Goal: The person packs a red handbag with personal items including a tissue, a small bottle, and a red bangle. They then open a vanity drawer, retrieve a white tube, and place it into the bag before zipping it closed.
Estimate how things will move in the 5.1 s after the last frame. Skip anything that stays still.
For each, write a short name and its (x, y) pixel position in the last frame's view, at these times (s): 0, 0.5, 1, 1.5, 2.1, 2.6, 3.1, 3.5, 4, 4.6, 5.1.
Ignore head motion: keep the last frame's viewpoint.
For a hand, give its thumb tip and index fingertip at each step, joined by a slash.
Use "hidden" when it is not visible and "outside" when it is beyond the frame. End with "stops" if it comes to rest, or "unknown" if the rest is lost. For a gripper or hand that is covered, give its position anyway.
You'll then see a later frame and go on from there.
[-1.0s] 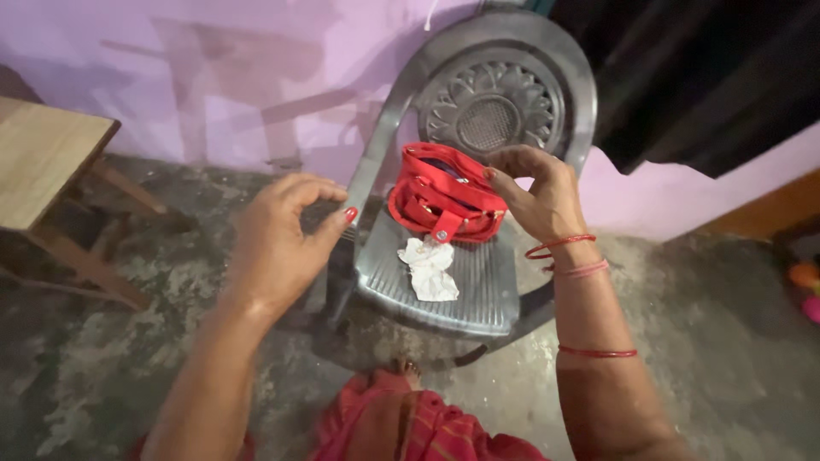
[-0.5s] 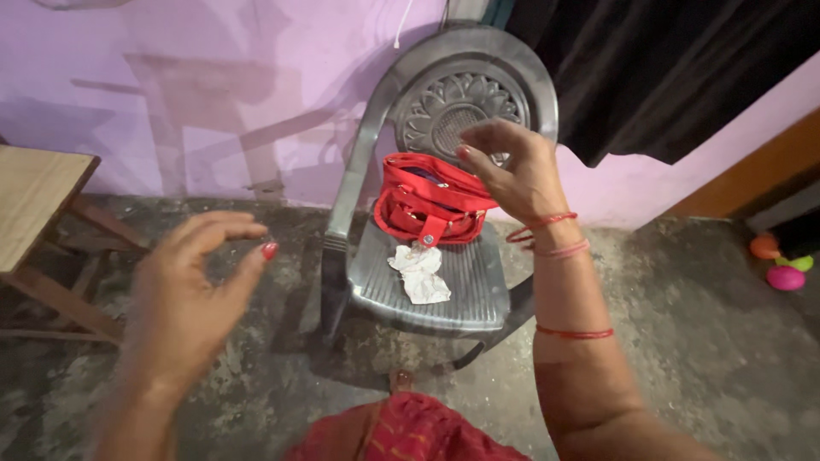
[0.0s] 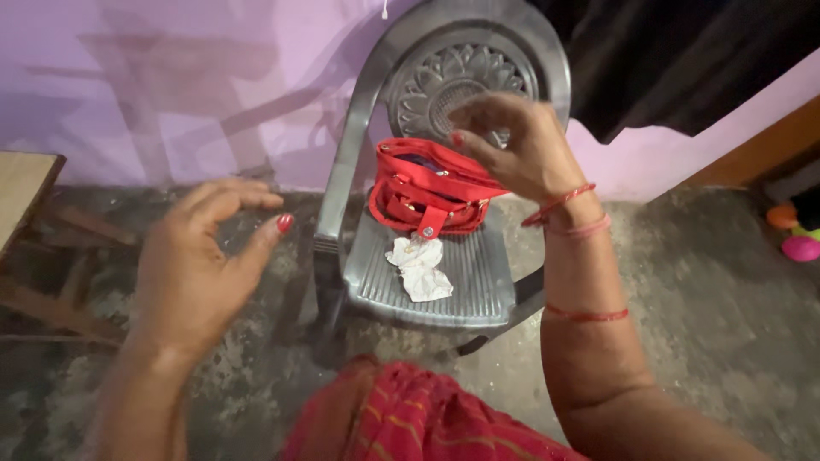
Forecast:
left hand: (279, 228)/(273, 199) (296, 210)/(292, 185) (221, 233)/(203, 217) (136, 257)/(106, 242) (273, 141)/(257, 119) (346, 105)/(354, 86) (363, 110)/(376, 97) (407, 123)/(418, 114) (481, 134)/(489, 125) (576, 224)/(597, 216) outside
right hand: (456, 138)/(455, 114) (435, 120)/(430, 98) (325, 142)/(311, 120) (204, 185)/(176, 168) (330, 135)/(313, 108) (398, 123)/(399, 98) (400, 144)/(412, 122) (446, 160)/(456, 143) (517, 157)/(520, 142) (612, 268)/(631, 247) outside

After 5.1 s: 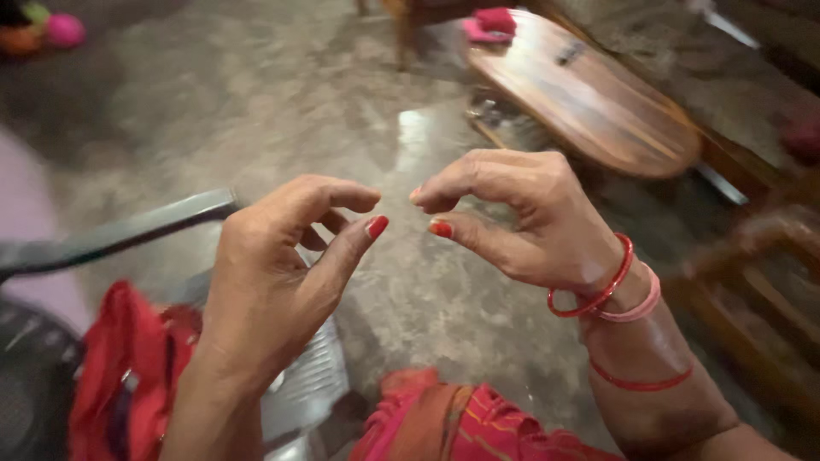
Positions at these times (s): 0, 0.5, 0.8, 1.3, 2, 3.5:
left hand: (378, 231)/(374, 203) outside outside outside outside unknown
right hand: (434, 228)/(421, 202) outside outside outside outside unknown

